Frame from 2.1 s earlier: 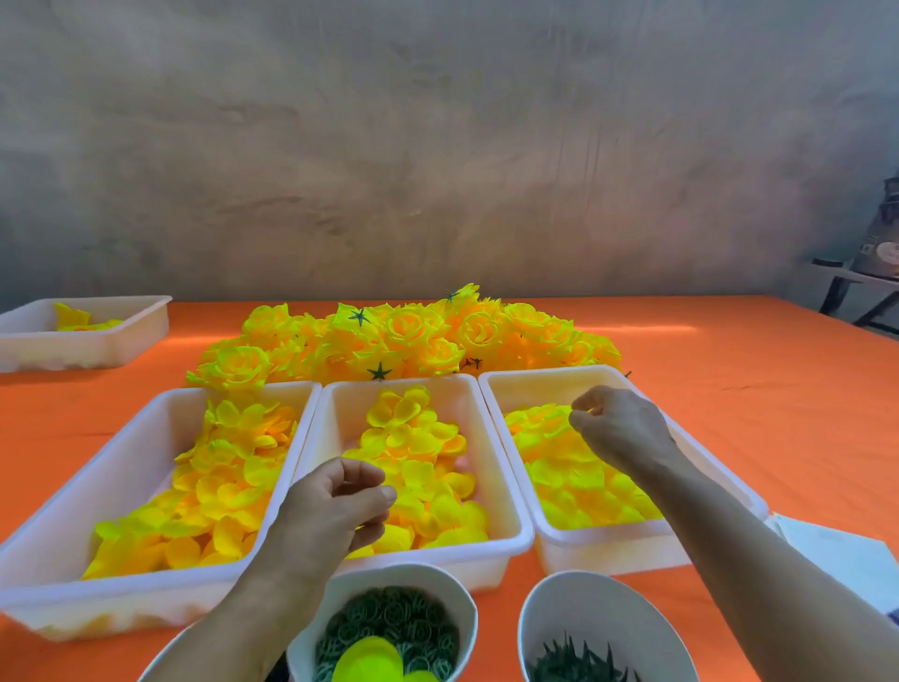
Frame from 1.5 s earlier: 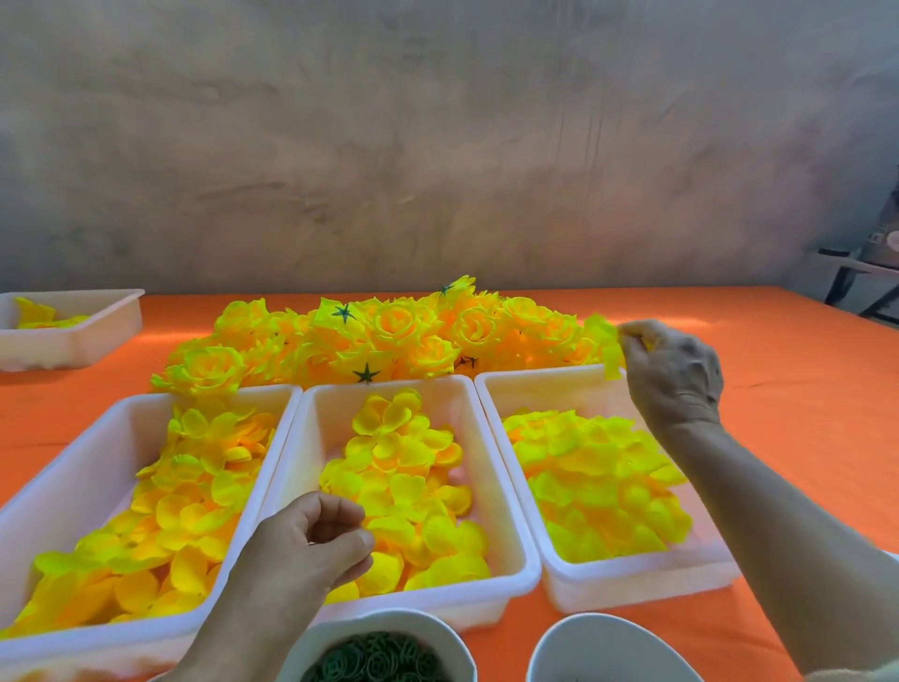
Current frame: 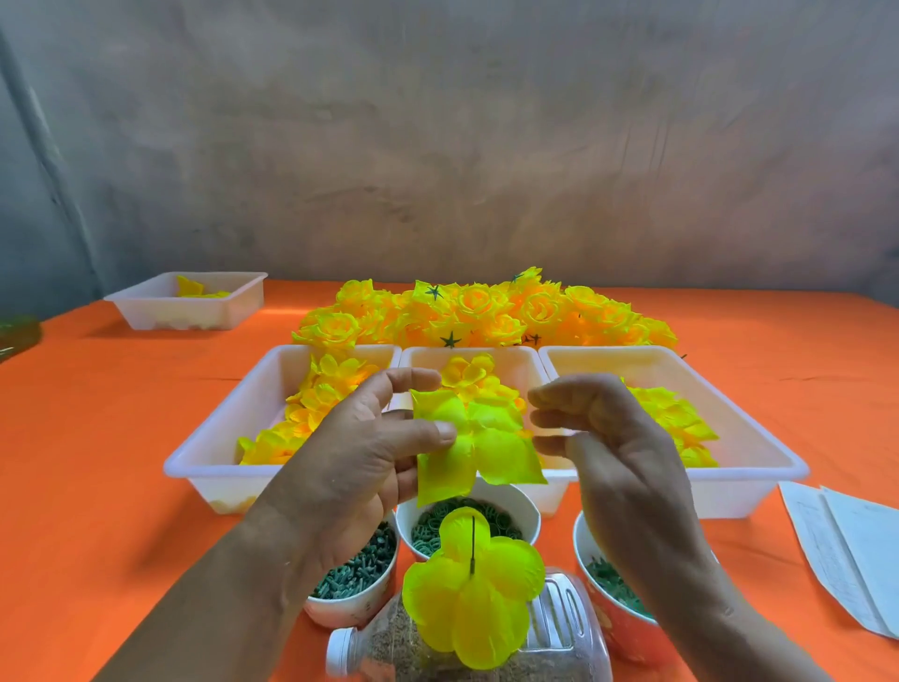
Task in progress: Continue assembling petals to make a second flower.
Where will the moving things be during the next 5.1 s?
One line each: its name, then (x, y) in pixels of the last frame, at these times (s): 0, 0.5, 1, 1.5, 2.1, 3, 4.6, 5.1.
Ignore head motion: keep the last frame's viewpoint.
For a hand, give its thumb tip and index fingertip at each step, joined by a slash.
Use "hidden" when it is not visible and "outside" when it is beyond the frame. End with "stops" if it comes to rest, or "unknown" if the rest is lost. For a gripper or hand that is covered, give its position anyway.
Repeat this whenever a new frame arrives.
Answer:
yellow four-pointed fabric petal layer: (475, 442) (466, 498) (468, 522) (468, 529) (463, 532) (465, 547) (469, 569) (466, 571)
left hand: (455, 440)/(449, 379) (483, 504)/(479, 459) (470, 541)/(488, 483) (468, 545)/(488, 483) (466, 525)/(491, 486) (468, 538)/(493, 500) (467, 557)/(495, 542) unknown
right hand: (565, 429)/(531, 400) (484, 487)/(482, 408) (486, 507)/(482, 457) (484, 509)/(484, 461) (481, 516)/(478, 479) (482, 533)/(474, 508) (495, 621)/(513, 517) unknown

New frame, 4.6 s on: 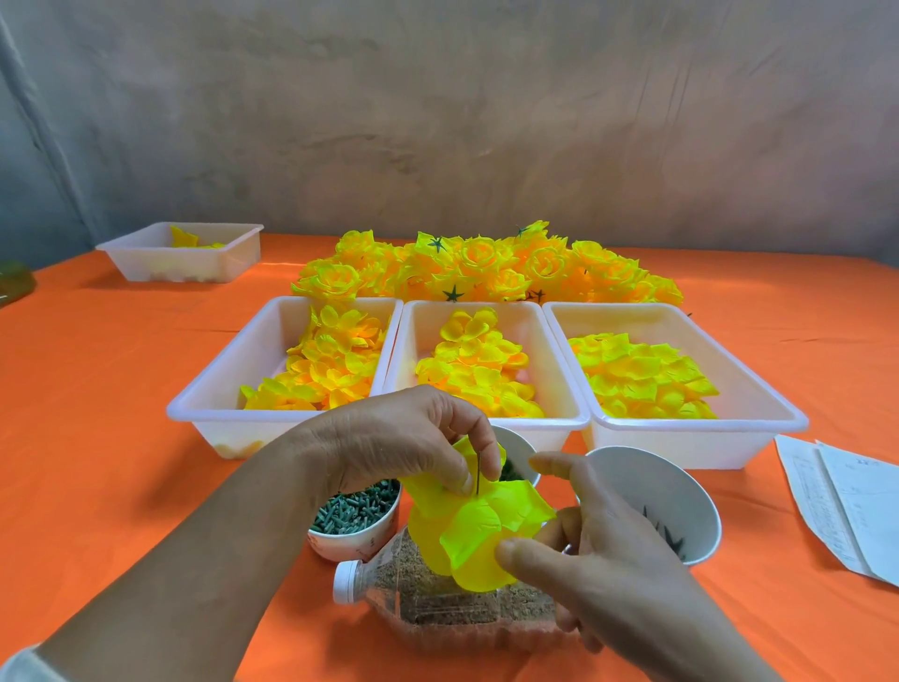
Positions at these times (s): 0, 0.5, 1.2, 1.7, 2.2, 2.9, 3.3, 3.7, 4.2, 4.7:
yellow four-pointed fabric petal layer: (475, 503) (472, 506) (467, 509) (460, 521) (471, 519) (479, 538) (467, 534) stops
yellow four-pointed fabric petal layer: hidden hidden hidden hidden hidden hidden hidden hidden (609, 336) (594, 293)

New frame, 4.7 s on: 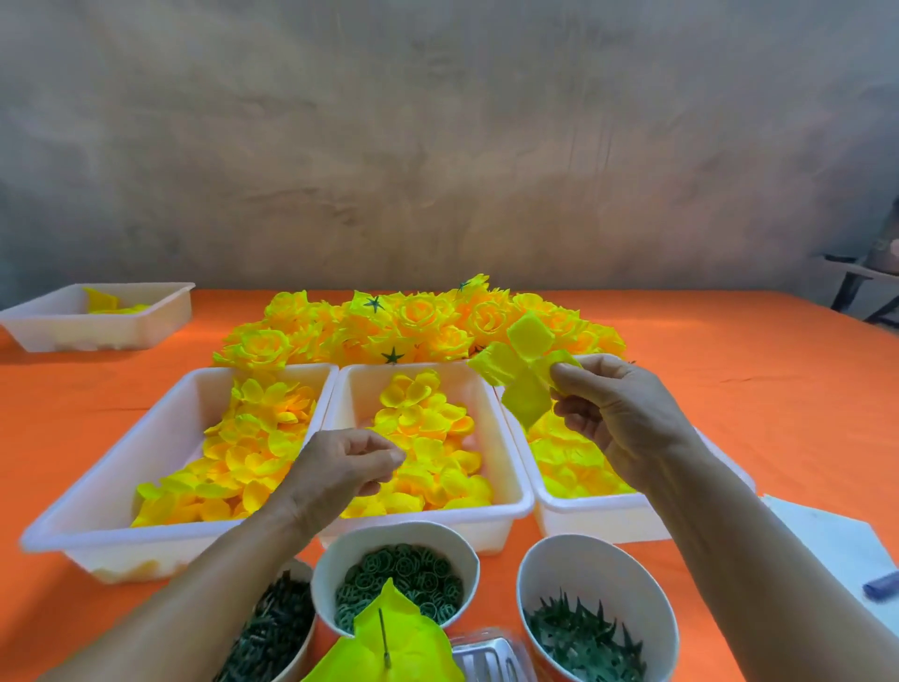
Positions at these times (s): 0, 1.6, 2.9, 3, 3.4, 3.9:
yellow four-pointed fabric petal layer: (524, 368) (394, 495) (408, 562) (407, 561) (404, 566) (407, 578)
left hand: (405, 460)/(403, 465) (375, 515)/(397, 502) (384, 621)/(388, 535) (374, 603)/(385, 530) (371, 626)/(385, 530) (381, 617)/(387, 557)
right hand: (549, 370)/(559, 373) (362, 517)/(413, 432) (391, 585)/(407, 530) (390, 586)/(405, 531) (386, 591)/(402, 533) (391, 599)/(403, 541)

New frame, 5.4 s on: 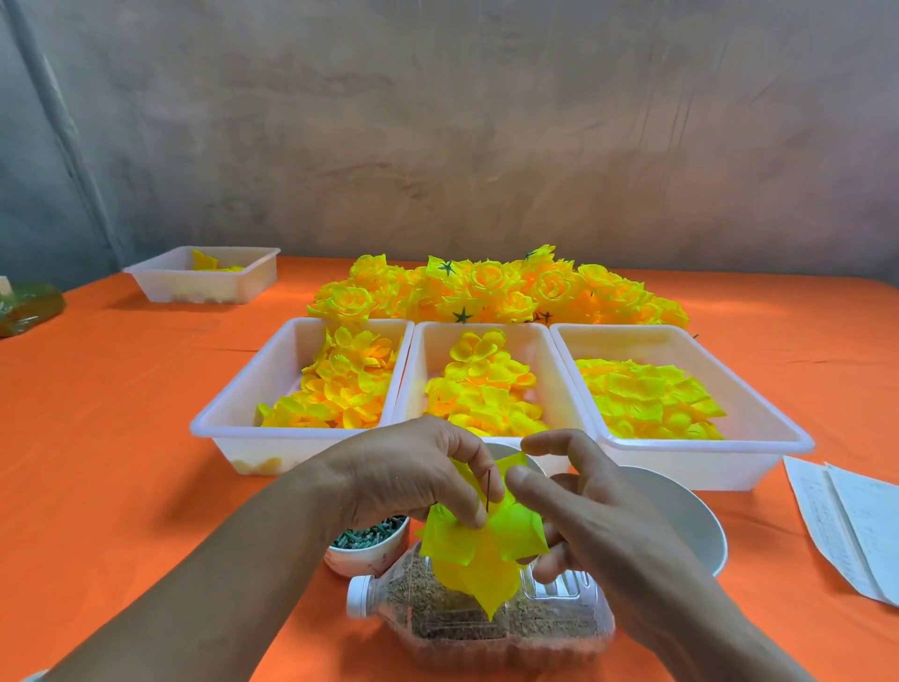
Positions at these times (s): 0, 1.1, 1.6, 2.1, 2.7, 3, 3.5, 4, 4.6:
yellow four-pointed fabric petal layer: (485, 516) (474, 537) stops
yellow four-pointed fabric petal layer: hidden hidden hidden hidden (603, 295) (574, 313) (482, 378) (483, 412) (492, 463)
left hand: (487, 525)/(506, 498) (465, 482)/(490, 445) (487, 398)/(486, 390) (492, 422)/(492, 417) (495, 419)/(497, 416) (476, 376)/(476, 375) (496, 368)/(504, 370) (487, 410)/(501, 382) (497, 457)/(503, 430)
right hand: (503, 471)/(513, 444) (538, 469)/(530, 485) (624, 381)/(623, 392) (609, 352)/(605, 333) (613, 310)/(614, 317) (586, 329)/(588, 335) (519, 395)/(506, 378) (493, 402)/(504, 354) (504, 446)/(491, 438)

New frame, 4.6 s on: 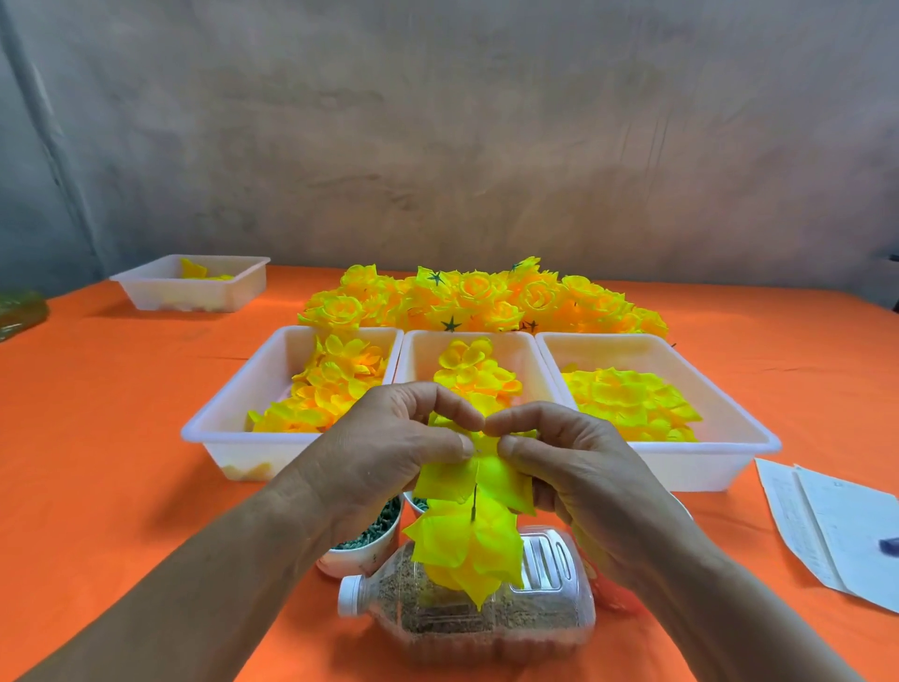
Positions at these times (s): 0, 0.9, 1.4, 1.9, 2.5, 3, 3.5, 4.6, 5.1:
yellow four-pointed fabric petal layer: (479, 460) (472, 474) (471, 475) (470, 480) (471, 504) (472, 512) (472, 522) (482, 540) (482, 539)
left hand: (484, 454)/(489, 429) (467, 472)/(480, 437) (477, 485)/(490, 439) (470, 487)/(489, 447) (463, 505)/(486, 472) (459, 511)/(494, 478) (466, 509)/(500, 479) (514, 558)/(513, 525) (514, 549)/(514, 513)
right hand: (491, 445)/(478, 436) (491, 459)/(476, 445) (488, 463)/(474, 447) (490, 464)/(477, 450) (491, 486)/(478, 478) (475, 535)/(479, 480) (499, 497)/(483, 483) (612, 492)/(605, 501) (591, 531)/(582, 528)

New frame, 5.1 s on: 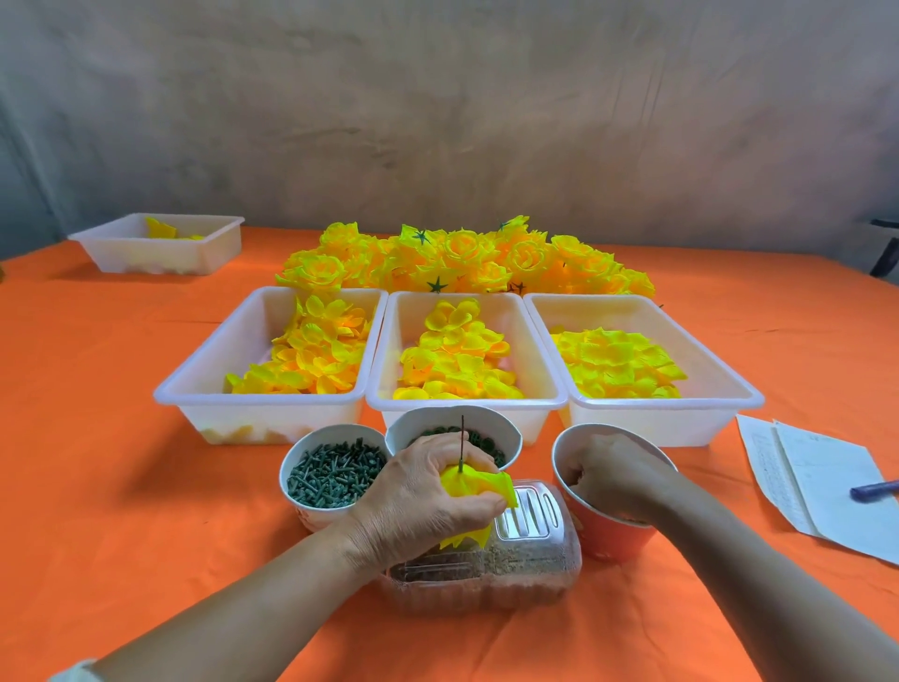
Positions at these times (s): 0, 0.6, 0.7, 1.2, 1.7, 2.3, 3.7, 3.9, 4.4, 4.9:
green star-shaped plastic calyx: hidden (580, 459) (587, 442) (492, 453) (492, 449) (463, 410) (460, 471) stops
left hand: (504, 503)/(504, 468) (507, 503)/(505, 457) (506, 502)/(505, 460) (507, 497)/(499, 456) (505, 492)/(501, 466) (507, 495)/(500, 471) (503, 494)/(486, 477) (509, 499)/(494, 471) (453, 449)/(471, 403) (470, 473)/(469, 459)
right hand: (579, 485)/(571, 482) (591, 468)/(589, 473) (603, 453)/(601, 465) (499, 458)/(512, 469) (488, 436)/(500, 454) (459, 388)/(481, 410) (453, 469)/(478, 475) (453, 469)/(474, 477) (450, 469)/(461, 474) (468, 461)/(479, 476)

